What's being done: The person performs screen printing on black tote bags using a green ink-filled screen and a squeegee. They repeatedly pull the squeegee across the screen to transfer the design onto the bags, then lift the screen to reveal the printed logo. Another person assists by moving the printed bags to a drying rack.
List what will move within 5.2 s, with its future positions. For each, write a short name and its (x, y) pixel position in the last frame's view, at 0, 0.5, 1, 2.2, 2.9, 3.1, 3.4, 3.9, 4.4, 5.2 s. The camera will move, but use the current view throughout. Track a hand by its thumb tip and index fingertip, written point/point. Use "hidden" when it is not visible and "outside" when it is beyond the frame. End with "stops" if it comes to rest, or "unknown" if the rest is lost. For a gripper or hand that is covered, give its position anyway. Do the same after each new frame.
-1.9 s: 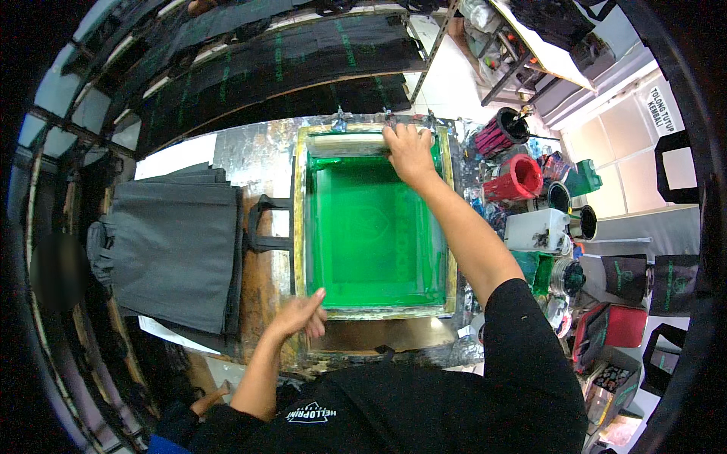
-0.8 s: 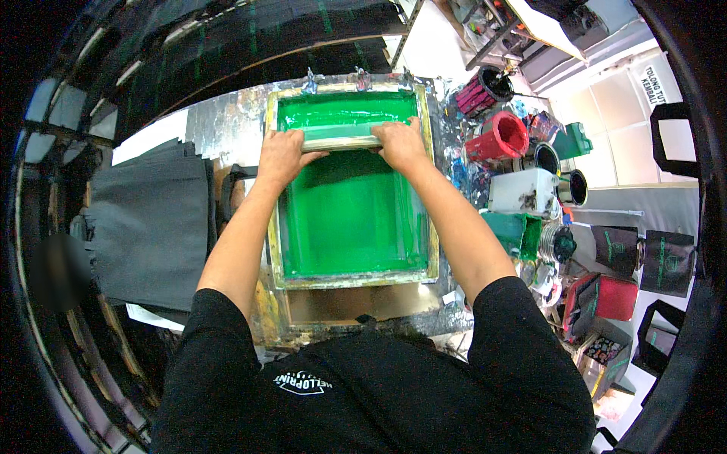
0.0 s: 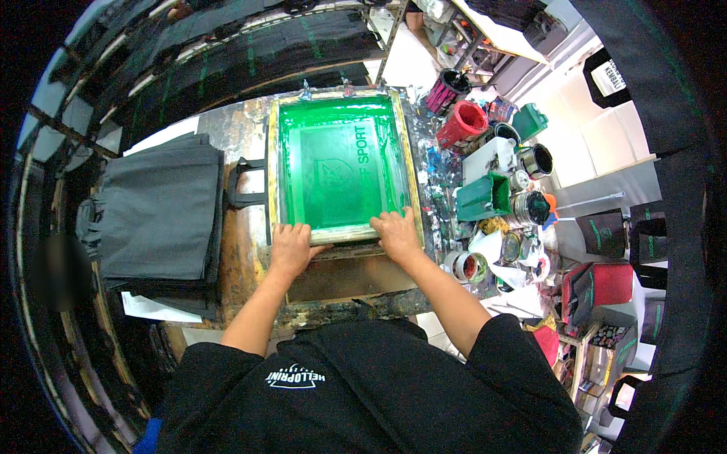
wooden squeegee: (342, 235) (342, 241) (342, 241) (326, 72) (322, 63) (319, 64) (310, 66) (322, 61) stops
green screen printing frame: (341, 168) (341, 168) (341, 175) (338, 114) (336, 98) (326, 99) (325, 99) (335, 92) (336, 101) (346, 99)
black tote bag: hidden hidden hidden (342, 183) (289, 188) (209, 222) (164, 248) (134, 297) stops
black tote bag: (159, 213) (159, 213) (159, 213) (159, 213) (159, 213) (158, 212) (157, 211) (155, 209) (153, 207) (229, 191)
left hand: (325, 246)/(304, 235) (302, 265)/(266, 235) (291, 268)/(271, 245) (288, 227)/(254, 217) (208, 174)/(209, 171) (117, 242)/(118, 234) (117, 296)/(116, 292) (197, 224)/(190, 219) (217, 222)/(208, 219) (303, 188)/(301, 188)
right hand: (382, 232)/(375, 226) (373, 248)/(370, 228) (372, 251)/(364, 236) (347, 76)/(380, 53) (352, 60)/(390, 49) (352, 65)/(386, 51) (361, 65)/(394, 52) stops

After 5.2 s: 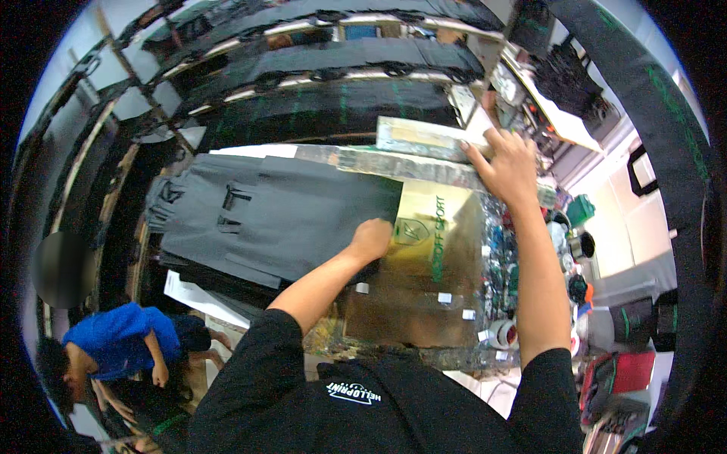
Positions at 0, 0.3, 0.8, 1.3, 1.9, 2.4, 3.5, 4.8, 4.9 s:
wooden squeegee: (437, 140) (437, 143) (442, 139) (437, 135) (431, 160) (417, 258) (413, 175) (409, 279) (407, 287)
green screen printing frame: (437, 170) (427, 176) (430, 173) (430, 165) (429, 185) (416, 233) stops
black tote bag: (318, 222) (388, 238) (402, 239) (417, 239) (416, 246) hidden hidden hidden hidden
left hand: (383, 238)/(381, 238) (446, 261)/(438, 251) unknown
right hand: (465, 148)/(488, 145) (456, 147)/(481, 141) (457, 141)/(482, 135) (460, 140)/(483, 128) (458, 172)/(482, 159) (445, 276)/(448, 253) (440, 183)/(436, 168) (437, 285)/(434, 276) (437, 292)/(434, 283)

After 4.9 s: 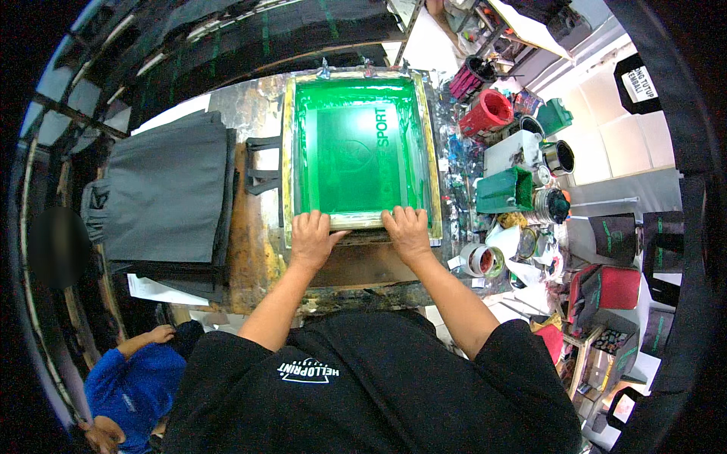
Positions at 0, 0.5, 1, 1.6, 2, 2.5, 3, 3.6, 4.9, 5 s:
wooden squeegee: (356, 220) (359, 226) (358, 198) (350, 57) (340, 32) (335, 42) (346, 42) stops
green screen printing frame: (359, 157) (358, 158) (363, 145) (362, 98) (352, 75) (343, 77) (356, 76) (355, 73) (359, 79) (358, 81)
black tote bag: hidden hidden hidden (361, 167) (333, 155) (176, 223) (137, 290) (137, 290) hidden hidden
black tote bag: (164, 195) (164, 195) (164, 195) (164, 195) (164, 195) hidden hidden (171, 183) (358, 155) (358, 157)
left hand: (343, 230)/(325, 222) (304, 250)/(281, 224) (291, 227)/(260, 201) (302, 216)/(277, 206) (248, 149)/(249, 154) (105, 271)/(104, 268) (248, 199)/(239, 202) (223, 209)/(211, 207) (384, 249)/(378, 202) (385, 251)/(380, 203)
right hand: (392, 220)/(387, 211) (389, 235)/(384, 221) (382, 208)/(403, 183) (382, 57)/(424, 53) (377, 29)/(420, 30) (381, 40)/(421, 42) (399, 39)/(428, 33) (390, 36)/(432, 41) (376, 32)/(422, 34) (375, 33)/(421, 34)

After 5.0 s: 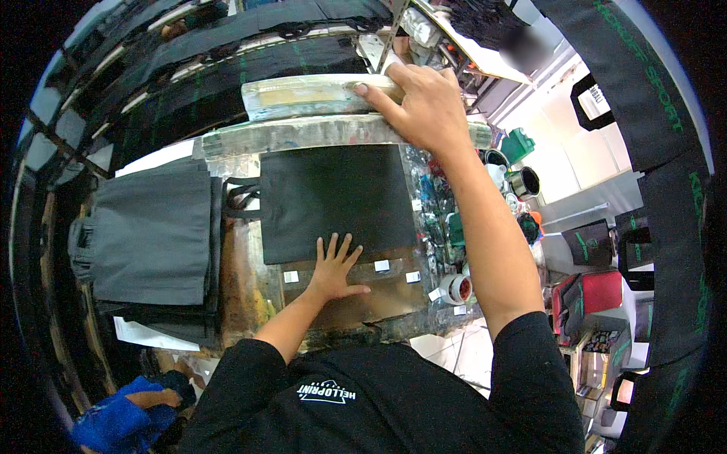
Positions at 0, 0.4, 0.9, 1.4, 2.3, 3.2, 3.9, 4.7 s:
wooden squeegee: (333, 96) (329, 95) (339, 208) (339, 252) (321, 142) (323, 154) (336, 245) (342, 272)
green screen printing frame: (338, 133) (338, 129) (335, 186) (338, 201) (336, 212) (337, 202) stops
left hand: (368, 290)/(359, 246) (371, 302)/(361, 257) (218, 258)/(266, 250) (258, 275)/(288, 278) (263, 283)/(286, 297) (312, 161)/(293, 157) (325, 256)/(307, 250) (292, 296)/(271, 272)
right hand: (359, 92)/(396, 89) (361, 93)/(396, 88) (375, 219)/(383, 190) (372, 261)/(369, 236) (346, 150)/(342, 127) (350, 153)/(344, 147) (366, 242)/(362, 236) (371, 280)/(360, 265)

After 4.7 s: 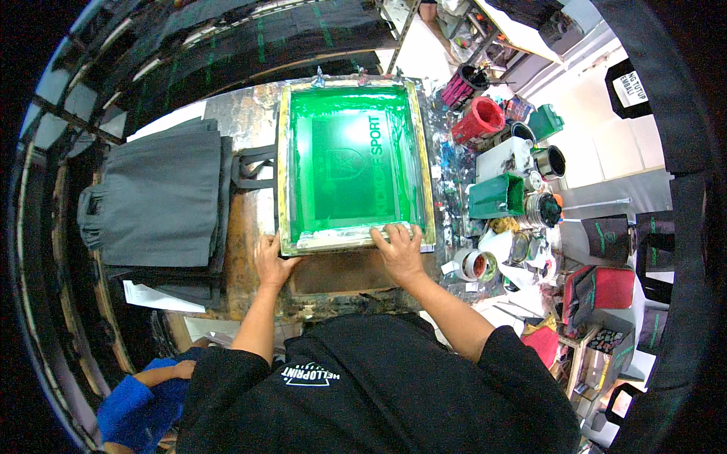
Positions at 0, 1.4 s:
wooden squeegee: (354, 237) (348, 52)
green screen printing frame: (353, 166) (357, 97)
left hand: (302, 259)/(282, 233) (299, 222)/(273, 209)
right hand: (384, 247)/(374, 230) (366, 52)/(405, 34)

